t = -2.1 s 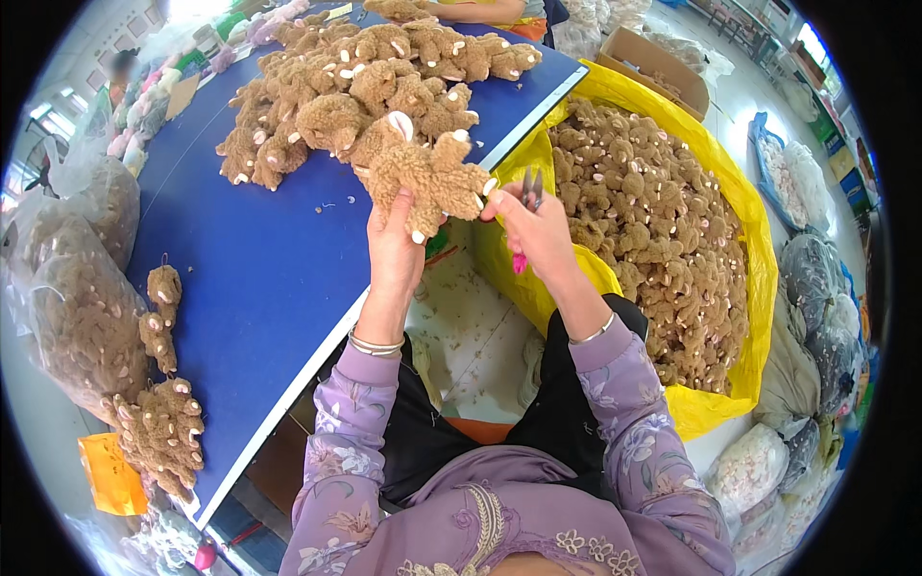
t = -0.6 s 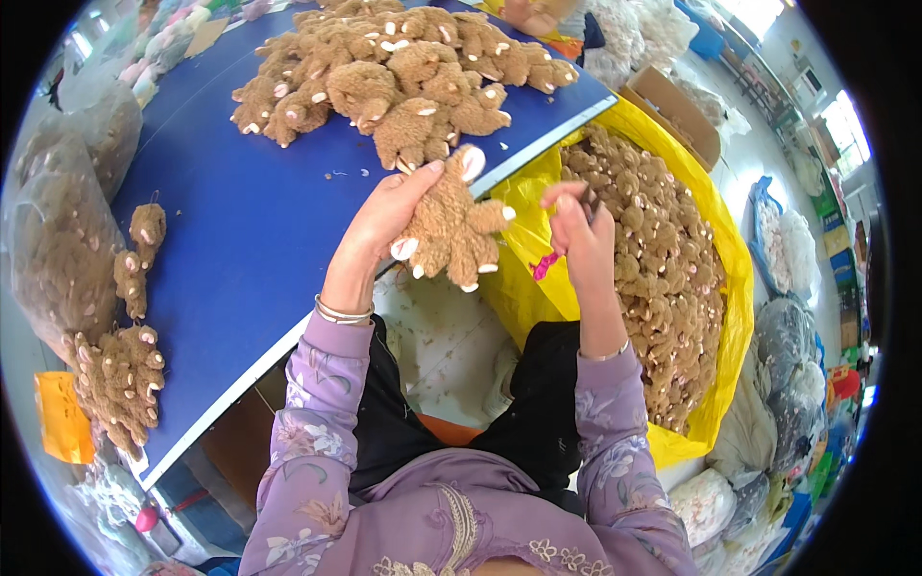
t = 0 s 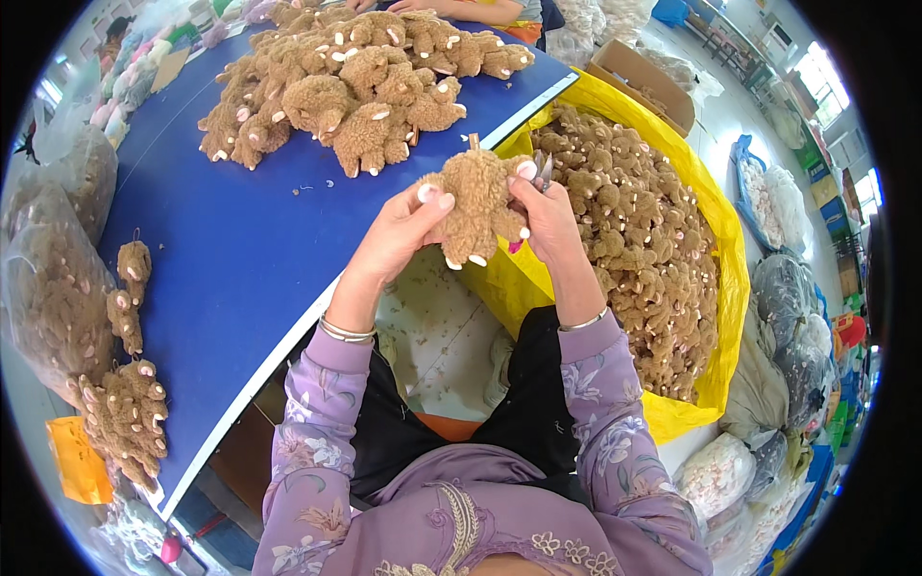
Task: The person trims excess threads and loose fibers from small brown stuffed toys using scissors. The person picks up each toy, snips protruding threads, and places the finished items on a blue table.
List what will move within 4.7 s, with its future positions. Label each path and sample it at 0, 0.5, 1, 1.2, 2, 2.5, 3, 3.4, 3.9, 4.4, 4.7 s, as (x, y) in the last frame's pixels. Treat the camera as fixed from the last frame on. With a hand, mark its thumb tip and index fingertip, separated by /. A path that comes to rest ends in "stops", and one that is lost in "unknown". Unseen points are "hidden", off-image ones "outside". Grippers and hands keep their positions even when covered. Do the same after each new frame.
small scissors with pink ribbon: (542, 181) (521, 199) (510, 202) (506, 206) (514, 208) (547, 183) (536, 182) (641, 185) (504, 192) (501, 199) (499, 223)
small brown plush toy: (477, 203) (446, 182) (445, 186) (417, 173) (435, 187) (455, 202) (488, 222) (707, 131) hidden hidden hidden
small brown plush toy: (370, 140) (370, 140) (370, 140) (370, 140) (370, 140) (370, 140) (370, 140) (370, 140) (377, 152) (442, 186) (424, 201)
left hand: (439, 186)/(453, 185) (387, 164)/(418, 163) (453, 200)/(444, 172) (425, 174)/(417, 153) (388, 164)/(432, 158) (438, 190)/(449, 175) (486, 264)/(497, 249) (404, 163)/(407, 151) (369, 166)/(358, 155) (444, 197)/(425, 159) (396, 159)/(405, 161)
right hand: (511, 181)/(508, 184) (512, 174)/(492, 175) (475, 204)/(477, 213) (467, 205)/(477, 206) (477, 229)/(487, 218) (518, 178)/(515, 192) (504, 194)/(496, 196) (637, 155)/(613, 147) (477, 188)/(475, 204) (465, 199)/(465, 180) (456, 229)/(462, 215)

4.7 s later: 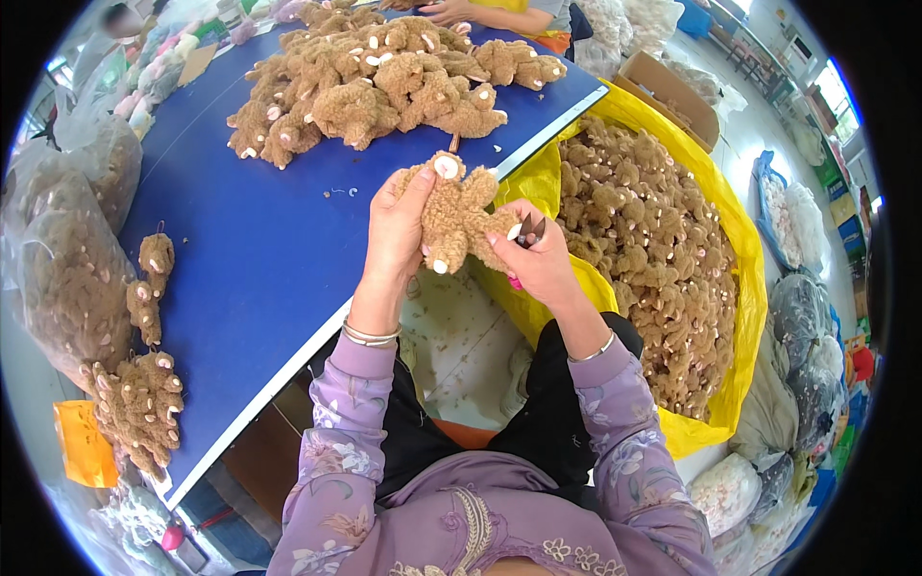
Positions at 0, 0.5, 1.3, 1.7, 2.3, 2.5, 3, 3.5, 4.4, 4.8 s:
small scissors with pink ribbon: (529, 236) (554, 217) (585, 192) (605, 195) (579, 190) (573, 191) (531, 207) (541, 212) (539, 214) (541, 222)
small brown plush toy: (458, 213) (475, 274) (527, 230) (265, 180) (162, 307) stops
small brown plush toy: (291, 135) (291, 135) (291, 135) (283, 137) (273, 139) (288, 139) (429, 203) (478, 214) (461, 198) (472, 207)
left hand: (429, 168)/(438, 170) (477, 192)/(484, 205) (519, 280)/(513, 294) (385, 231)/(393, 182) (320, 113)/(301, 97) (303, 152)/(289, 136) (395, 194)/(418, 184) (480, 209)/(487, 197) (463, 192)/(471, 180) (474, 202)/(475, 187)
right hand: (486, 241)/(493, 227) (491, 245)/(489, 230) (551, 191)/(548, 179) (592, 174)/(575, 174) (554, 185)/(546, 188) (549, 187)/(542, 191) (513, 198)/(505, 209) (507, 211)/(507, 212) (501, 209)/(509, 198) (512, 225)/(519, 219)

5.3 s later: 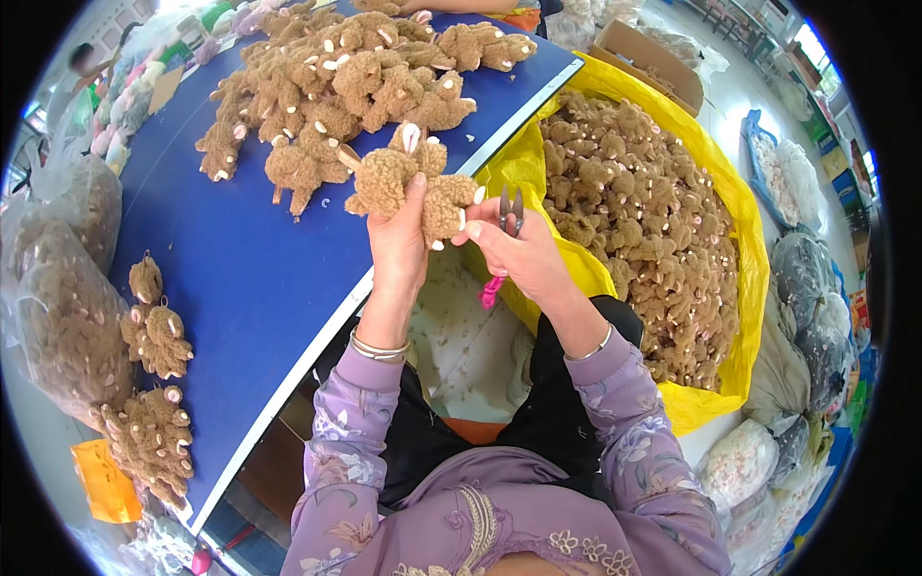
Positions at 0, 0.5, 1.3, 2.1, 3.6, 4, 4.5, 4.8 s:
small scissors with pink ribbon: (510, 220) (504, 213) (494, 251) (502, 235) (522, 229) (544, 202) (524, 222) (547, 198)
small brown plush toy: (413, 189) (428, 200) (408, 196) (416, 196) (427, 208) (450, 225) (467, 253) (479, 231)
left hand: (421, 179)/(416, 160) (451, 193)/(435, 177) (417, 188)/(411, 171) (433, 190)/(431, 183) (448, 202)/(449, 188) (473, 223)/(472, 204) (493, 259)/(488, 223) (486, 257)/(483, 246)
right hand: (474, 224)/(477, 225) (471, 226)/(478, 224) (476, 255)/(476, 235) (476, 236)/(486, 226) (486, 237)/(492, 235) (508, 220)/(509, 204) (492, 243)/(492, 235) (510, 209)/(511, 209)

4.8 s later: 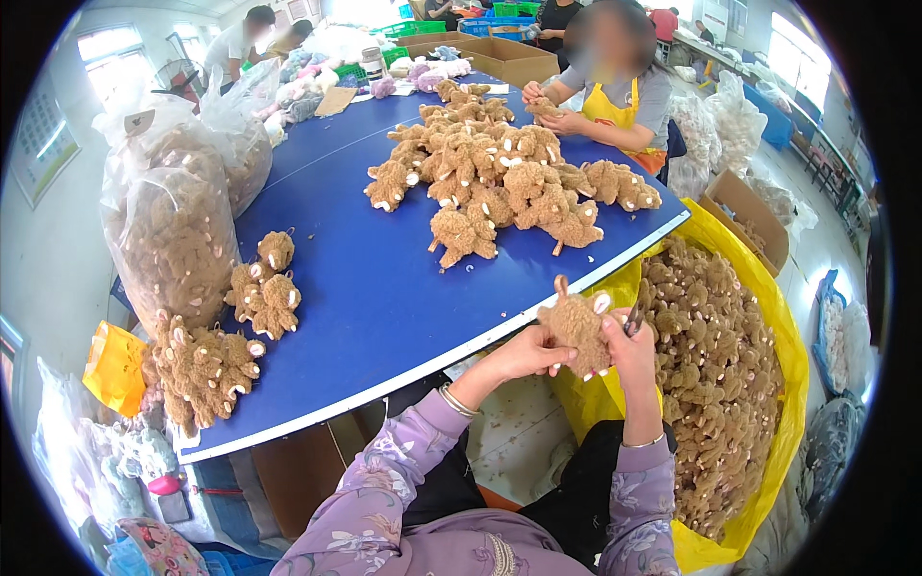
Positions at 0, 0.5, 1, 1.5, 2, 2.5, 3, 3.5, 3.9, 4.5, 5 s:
small scissors with pink ribbon: (632, 321) (643, 325) (637, 319) (634, 316) (634, 317) (633, 320) (632, 319) (660, 309) (648, 304) (647, 309) (661, 310)
small brown plush toy: (579, 330) (591, 315) (584, 322) (587, 321) (590, 327) (589, 327) (586, 324) (618, 306) (608, 303) (604, 312) (621, 310)
left hand: (574, 354)/(573, 346) (569, 325)/(567, 318) (560, 314)/(565, 319) (565, 326)/(575, 317) (565, 335)/(578, 325) (563, 337)/(578, 326) (555, 332)/(566, 321) (507, 497)/(507, 525) (565, 495)/(557, 521) (542, 485)/(539, 506) (492, 489)/(480, 515)
right hand: (604, 322)/(604, 323) (620, 315)/(619, 322) (612, 314)/(614, 325) (612, 310)/(611, 322) (611, 317)/(605, 315) (610, 319)/(606, 317) (615, 313)/(611, 320) (643, 298)/(641, 311) (635, 294)/(632, 302) (630, 300)/(627, 307) (641, 302)/(638, 307)

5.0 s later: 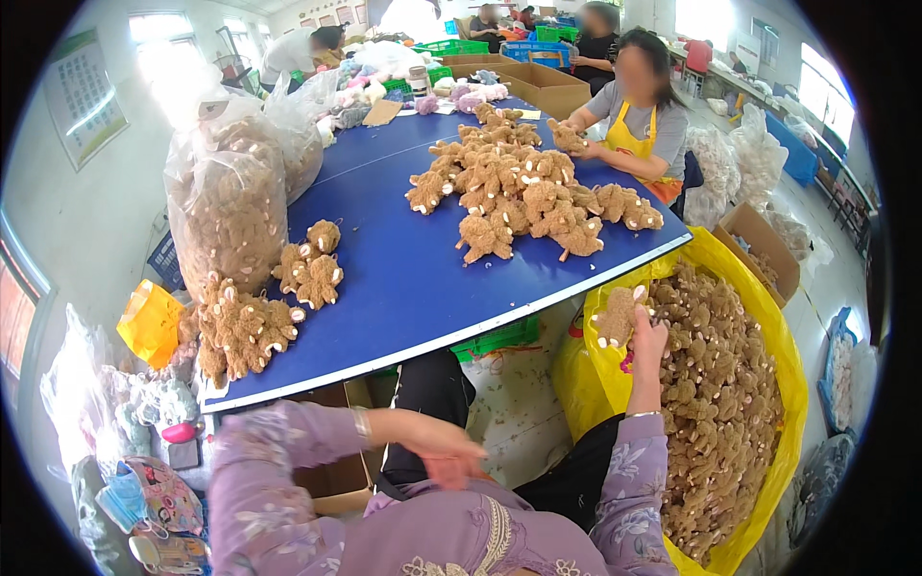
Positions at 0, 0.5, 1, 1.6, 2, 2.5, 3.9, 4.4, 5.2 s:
small scissors with pink ribbon: (655, 318) (656, 325) (648, 321) (641, 323) (646, 323) (636, 323) (643, 318) (633, 326) (602, 284)
small brown plush toy: (619, 315) (617, 323) (606, 322) (602, 324) (609, 324) (599, 329) (605, 324) (592, 333) (559, 279)
left hand: (486, 454)/(473, 483) (502, 462)/(498, 479) (520, 470)/(519, 486) (527, 464)/(522, 484) (495, 455)/(478, 496) (572, 489)/(546, 526) (483, 458)/(450, 498) (438, 429)/(420, 428) (555, 272)/(548, 249)
right hand: (637, 310)/(635, 315) (640, 311)/(636, 315) (629, 312)/(625, 314) (624, 313)/(624, 314) (630, 314)/(629, 319) (621, 317)/(620, 322) (628, 311)/(625, 320) (615, 319)/(613, 327) (585, 277)/(580, 280)

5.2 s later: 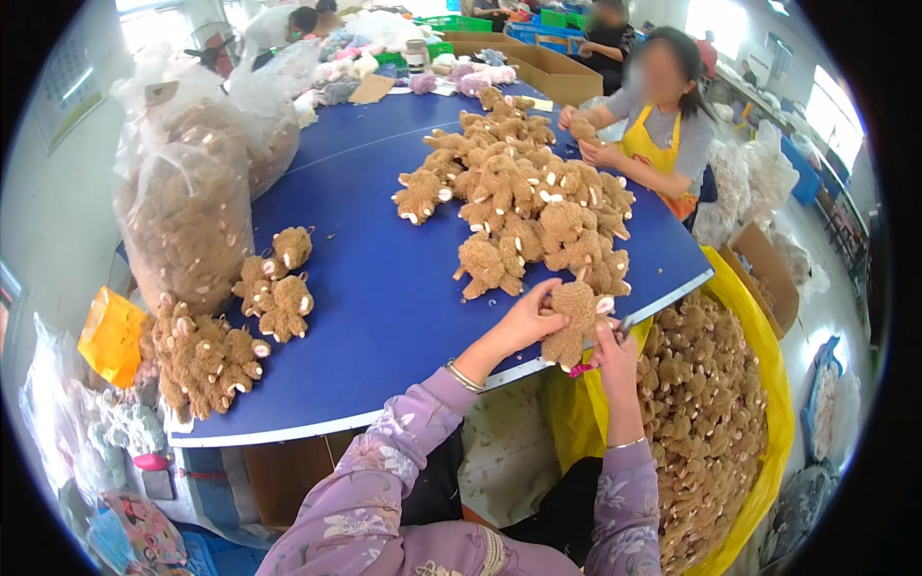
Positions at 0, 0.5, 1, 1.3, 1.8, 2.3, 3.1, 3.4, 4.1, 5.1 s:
small scissors with pink ribbon: (621, 333) (618, 328) (634, 329) (614, 334) (611, 345) (649, 360) hidden hidden hidden hidden
small brown plush toy: (572, 321) (563, 300) (551, 309) (554, 312) (553, 316) (445, 289) (416, 315) (473, 301) (618, 235) (655, 261)
left hand: (570, 316)/(561, 281) (547, 291)/(550, 290) (549, 298)/(559, 286) (544, 296)/(556, 289) (549, 299)/(558, 300) (435, 281)/(438, 269) (415, 307)/(413, 299) (477, 279)/(476, 272) (619, 212)/(606, 210) (662, 249)/(630, 239)
right hand: (602, 323)/(596, 323) (601, 311)/(594, 309) (612, 319)/(606, 309) (589, 331)/(589, 319) (587, 336)/(587, 334) (636, 347)/(624, 359) (664, 497)/(645, 511) (784, 483)/(745, 491) (808, 447)/(788, 473) (755, 334)/(732, 358)

